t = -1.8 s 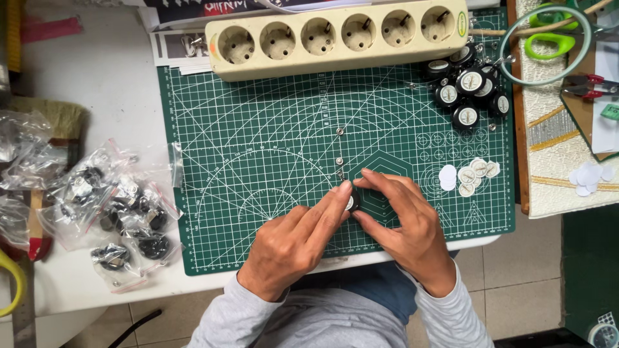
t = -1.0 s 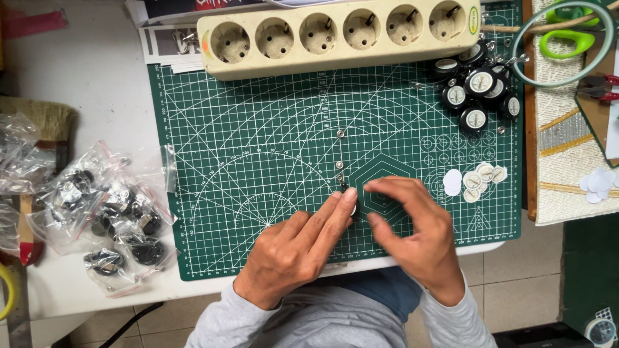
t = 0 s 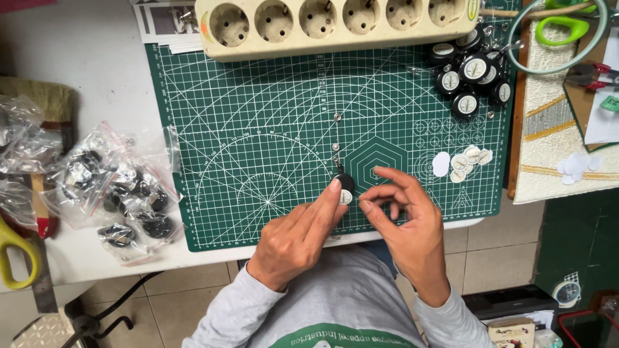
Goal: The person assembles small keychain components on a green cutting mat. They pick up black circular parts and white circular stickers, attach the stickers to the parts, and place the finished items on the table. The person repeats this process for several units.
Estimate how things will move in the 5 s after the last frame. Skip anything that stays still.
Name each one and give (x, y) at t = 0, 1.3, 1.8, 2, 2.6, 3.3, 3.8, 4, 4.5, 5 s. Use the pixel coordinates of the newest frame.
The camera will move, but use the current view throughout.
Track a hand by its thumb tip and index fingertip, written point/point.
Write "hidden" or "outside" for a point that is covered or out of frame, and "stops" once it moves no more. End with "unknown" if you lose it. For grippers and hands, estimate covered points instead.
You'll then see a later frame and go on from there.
right hand: (365, 204)/(377, 169) (355, 191)/(381, 145) stops

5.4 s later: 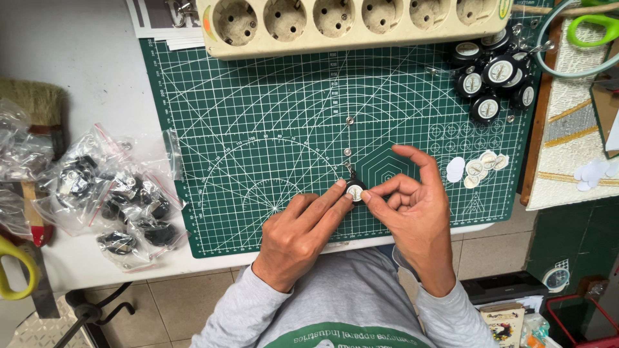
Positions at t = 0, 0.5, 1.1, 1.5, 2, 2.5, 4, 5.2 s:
right hand: (367, 194)/(395, 150) (371, 193)/(395, 152) (358, 201)/(361, 172) stops

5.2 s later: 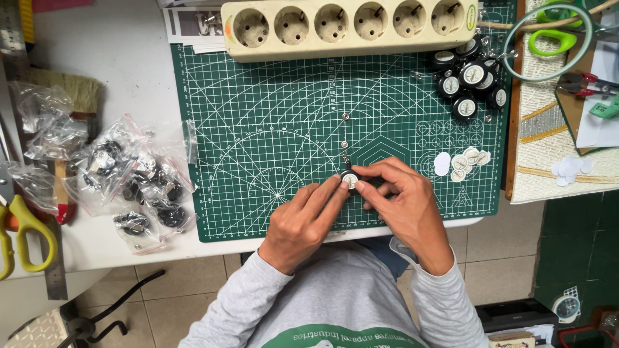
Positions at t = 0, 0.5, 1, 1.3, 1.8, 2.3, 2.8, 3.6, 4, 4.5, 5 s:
black badge reel: (349, 179) (349, 178) (350, 178) (350, 178) (349, 176) (349, 176) (347, 181) (359, 173) (359, 173) (359, 170) (404, 139)
round white sticker: (349, 181) (349, 180) (351, 182) (351, 180) (349, 177) (348, 177) (347, 182) (359, 174) (359, 174) (359, 171) (406, 138)
left hand: (335, 198)/(342, 181) (338, 197)/(345, 183) (342, 195)/(345, 172) (344, 197)/(345, 174) (332, 199)/(346, 183) (339, 198)/(344, 179) (325, 232)/(321, 228) (334, 230)/(322, 227) (334, 229)/(323, 227) (335, 226)/(324, 224) (335, 218)/(327, 213)
right hand: (358, 186)/(355, 168) (358, 177)/(355, 169) (355, 174)/(355, 170) (357, 187)/(355, 168) (356, 188)/(358, 165) (352, 204)/(360, 157) (349, 199)/(357, 173) (360, 188)/(368, 164) (360, 188)/(368, 162) (361, 186)/(369, 160) (408, 169)/(409, 133)

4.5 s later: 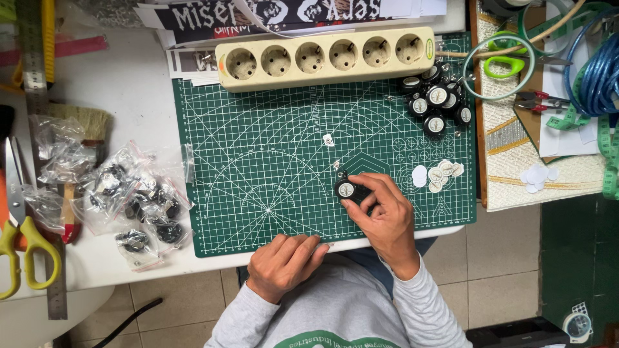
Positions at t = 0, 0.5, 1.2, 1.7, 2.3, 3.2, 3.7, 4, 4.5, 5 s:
black badge reel: (345, 189) (378, 155) (435, 91) (435, 85) stops
round white sticker: (345, 189) (381, 154) (435, 91) (435, 85) (435, 80) stops
left hand: (325, 240)/(314, 238) (325, 231)/(316, 227) (327, 230)/(318, 225) (331, 229)/(321, 224) (331, 276)/(327, 260) (263, 216)/(256, 210) (277, 221)/(270, 211) (312, 305)/(318, 282) (111, 227)/(72, 215) outside
right hand: (347, 201)/(351, 177) (383, 179)/(381, 148) (433, 107)/(451, 79) (434, 107)/(459, 71) (345, 236)/(354, 230) (335, 236)/(339, 223) (340, 234)/(342, 222) (336, 227)/(338, 214) (330, 224)/(332, 212) (329, 225)/(330, 212)

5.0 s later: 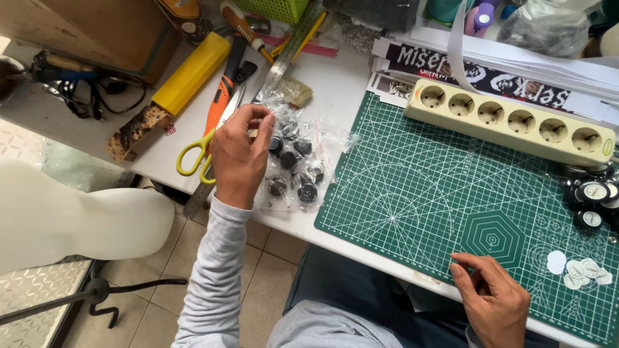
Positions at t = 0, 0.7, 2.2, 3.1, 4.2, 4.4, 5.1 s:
black badge reel: (593, 192) (593, 192) (593, 192) (593, 192) outside (604, 187) (557, 181)
round white sticker: (594, 191) (594, 191) (594, 191) (594, 191) outside (604, 187) (557, 181)
black badge reel: hidden (429, 247) (452, 254) (497, 280) (440, 220) stops
small clear plastic bag: (271, 114) (412, 239) (439, 258) (349, 132) stops
left hand: (273, 113)/(269, 115) (420, 245)/(421, 238) (452, 236)/(447, 238) (407, 191)/(406, 163) (460, 230)/(455, 215) stops
right hand: (451, 264)/(456, 254) (435, 283)/(450, 267) (490, 280)/(486, 271) (551, 279)/(526, 281) (615, 210)/outside (611, 213)/outside (570, 217)/(595, 180)

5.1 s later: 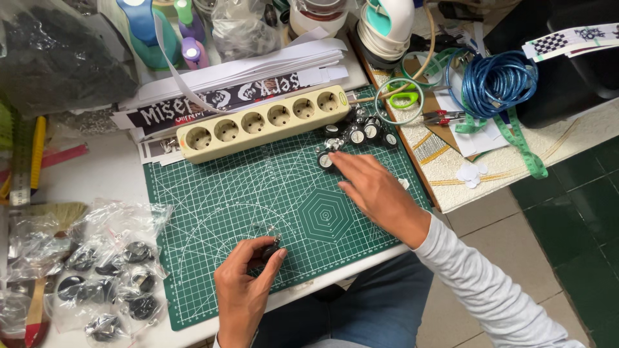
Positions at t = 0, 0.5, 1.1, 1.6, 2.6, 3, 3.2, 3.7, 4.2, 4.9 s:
black badge reel: (264, 253) (265, 252) (265, 253) (265, 254) (266, 249) (263, 257) (260, 259) (279, 241) (279, 247) (283, 228)
left hand: (284, 251)/(275, 240) (285, 251)/(276, 239) (284, 252)/(275, 239) (284, 252)/(273, 240) (284, 249)/(272, 238) (269, 266)/(260, 253) (266, 269)/(256, 255) (279, 257)/(264, 247) (185, 268)/(138, 262) (132, 281)/(99, 277)
right hand: (341, 186)/(334, 153) (354, 163)/(346, 144) (370, 145)/(363, 122) (377, 136)/(352, 121) (337, 182)/(323, 154) (332, 174)/(320, 156) (331, 179)/(317, 154) (291, 261)/(277, 227) (299, 246)/(293, 222) (272, 244)/(267, 215)

